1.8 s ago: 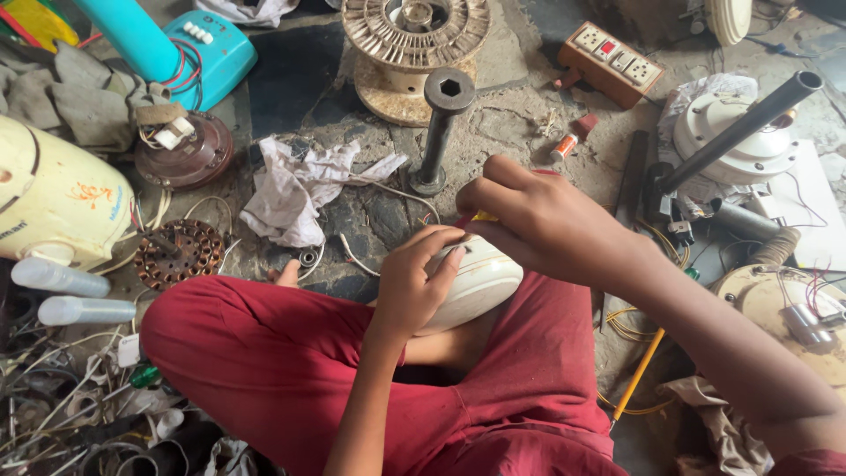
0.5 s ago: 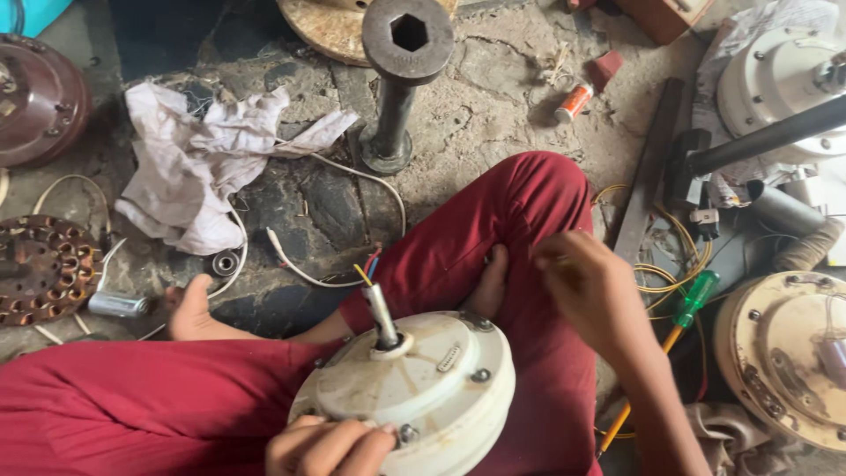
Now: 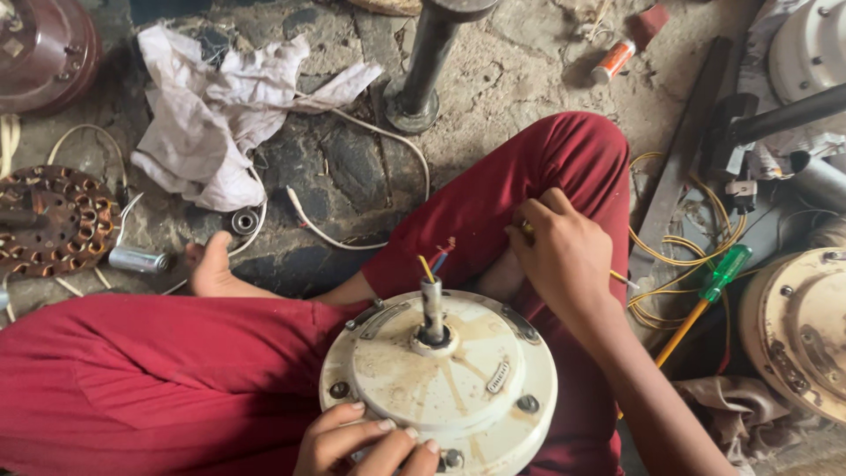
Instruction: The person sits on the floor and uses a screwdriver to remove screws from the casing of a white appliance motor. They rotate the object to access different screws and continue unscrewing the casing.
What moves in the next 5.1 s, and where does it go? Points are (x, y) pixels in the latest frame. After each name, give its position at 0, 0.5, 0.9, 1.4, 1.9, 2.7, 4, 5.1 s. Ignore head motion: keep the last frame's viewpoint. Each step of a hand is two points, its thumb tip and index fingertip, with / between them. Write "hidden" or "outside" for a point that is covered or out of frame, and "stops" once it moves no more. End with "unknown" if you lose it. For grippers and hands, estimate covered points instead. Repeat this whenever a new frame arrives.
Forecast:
white ceiling fan motor: (438, 386) (445, 399) (450, 398) (444, 380) (445, 375) (467, 346) (449, 340) (449, 344)
yellow-handled screwdriver: (568, 251) (546, 277) (548, 274) (548, 266) (547, 261) (556, 293) (538, 299) (524, 290)
left hand: (425, 438)/(429, 445) (436, 458)/(444, 464) (432, 439)/(444, 439) (410, 409)/(424, 405) (418, 412)/(423, 404) (451, 308)/(450, 293) (440, 275)/(445, 267) (445, 280)/(445, 266)
right hand: (508, 236)/(518, 225) (481, 286)/(470, 267) (490, 286)/(468, 257) (483, 295)/(480, 276) (474, 282)/(473, 264) (500, 297)/(493, 281) (488, 263)/(486, 239) (463, 280)/(463, 260)

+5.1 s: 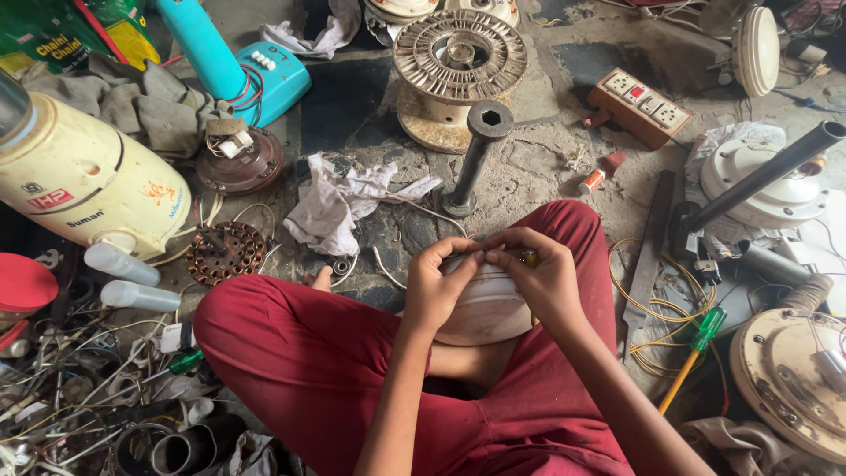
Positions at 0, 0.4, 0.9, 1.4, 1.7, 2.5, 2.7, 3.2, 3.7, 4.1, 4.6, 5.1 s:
white ceiling fan motor: (482, 301) (484, 303) (500, 296) (496, 299) stops
yellow-handled screwdriver: (529, 262) (530, 259) (558, 275) (570, 270) (573, 269) (525, 262) (525, 262) (527, 258) (537, 259) (538, 257) (538, 258) (546, 280)
left hand: (480, 254)/(481, 250) (480, 258)/(482, 252) (500, 279)/(482, 242) (502, 279)/(482, 254) (502, 281)/(481, 260) (497, 281)/(476, 242) (494, 282)/(475, 242) (499, 284)/(478, 248) (501, 285)/(480, 256) (501, 286)/(483, 263) (482, 272)/(485, 262) (492, 274)/(485, 263)
right hand: (491, 256)/(491, 245) (491, 254)/(493, 243) (502, 254)/(496, 250) (499, 261)/(491, 258) (499, 263)/(493, 261) (493, 268)/(493, 253) (491, 267)/(491, 250) (491, 265)/(496, 237) (500, 265)/(500, 239) (505, 272)/(501, 237) (500, 269)/(508, 235) (500, 267)/(508, 239)

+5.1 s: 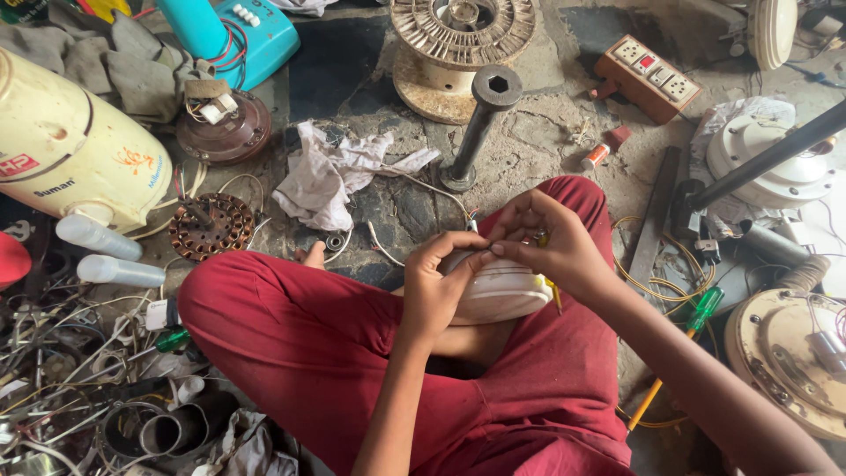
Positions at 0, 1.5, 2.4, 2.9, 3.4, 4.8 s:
yellow-handled screwdriver: (547, 262) (574, 247) (532, 243) (531, 249) (537, 249) (577, 204)
left hand: (491, 256)/(483, 244) (497, 264)/(487, 244) (498, 271)/(485, 241) (504, 278)/(480, 229) (509, 281)/(486, 233) (493, 258)/(488, 245)
right hand: (499, 248)/(508, 219) (498, 242)/(499, 213) (491, 253)/(506, 218) (489, 255)/(506, 216) (498, 256)/(508, 221) (565, 221)/(585, 170)

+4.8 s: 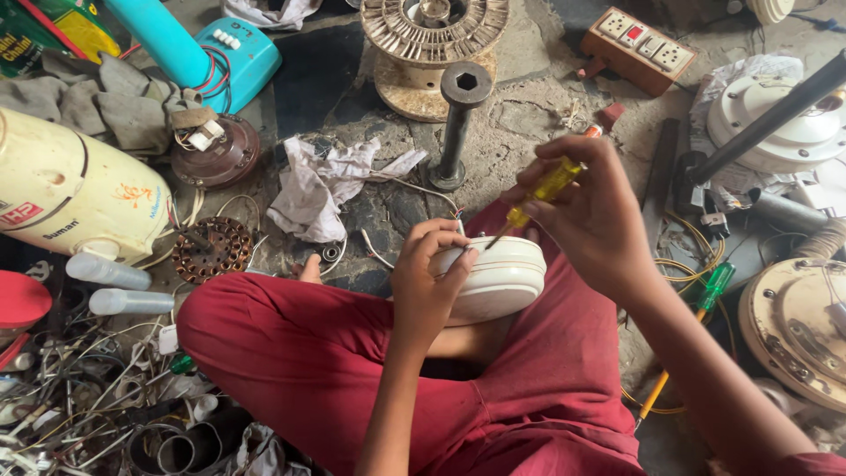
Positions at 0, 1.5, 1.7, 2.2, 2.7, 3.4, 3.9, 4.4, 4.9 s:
yellow-handled screwdriver: (543, 193) (478, 215) (482, 204) (472, 211) (464, 211) (463, 221) (466, 212) (473, 216) (475, 205)
right hand: (534, 211)/(547, 157) (485, 232)/(450, 196) (470, 228)/(451, 182) (480, 240)/(452, 204) (468, 238)/(450, 201) (458, 231)/(436, 206) (484, 230)/(464, 197) (481, 238)/(453, 207) (475, 221)/(454, 181)

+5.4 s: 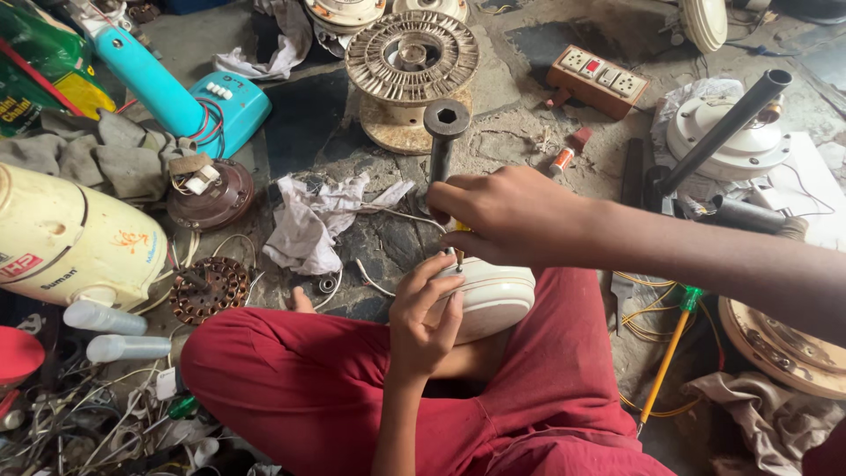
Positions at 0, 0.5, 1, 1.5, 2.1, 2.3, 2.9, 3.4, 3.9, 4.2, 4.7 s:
yellow-handled screwdriver: (460, 227) (453, 233) (458, 243) (455, 255) (451, 268) (453, 264) (458, 251) (462, 242) stops
right hand: (458, 246)/(442, 210) (460, 253)/(429, 222) (469, 262)/(442, 247) (457, 265)/(447, 245) (454, 286)/(425, 271) (444, 279)/(430, 255) (443, 281)/(426, 260) (464, 264)/(445, 235) (472, 258)/(458, 221) (470, 259)/(457, 224) (467, 262)/(454, 228)

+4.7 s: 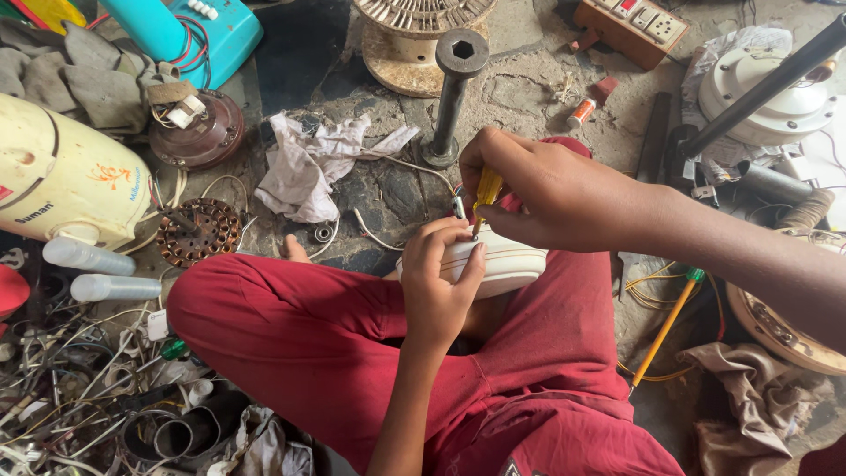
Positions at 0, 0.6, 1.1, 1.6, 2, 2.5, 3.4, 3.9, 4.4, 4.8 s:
white ceiling fan motor: (486, 260) (484, 262) (483, 259) (484, 263) (479, 263) (482, 265) (482, 262) (481, 266) (465, 268) (483, 262)
yellow-handled screwdriver: (488, 189) (487, 193) (494, 191) (480, 200) (479, 190) (466, 210) (464, 199) (459, 213) (462, 202) (464, 193)
left hand: (481, 247)/(465, 236) (480, 248)/(462, 230) (478, 245)/(465, 224) (478, 256)/(474, 229) (475, 248)/(466, 223) (469, 245)/(465, 221) (473, 249)/(471, 225) (473, 247)/(462, 224) (469, 237)/(460, 209) (477, 243)/(475, 220)
right hand: (487, 215)/(476, 175) (461, 211)/(472, 202) (501, 143)/(519, 192) (487, 119)/(474, 165) (496, 157)/(454, 169) (453, 238)/(441, 215) (481, 217)/(443, 195) (456, 229)/(443, 208) (454, 222)/(424, 203) (477, 206)/(440, 181)

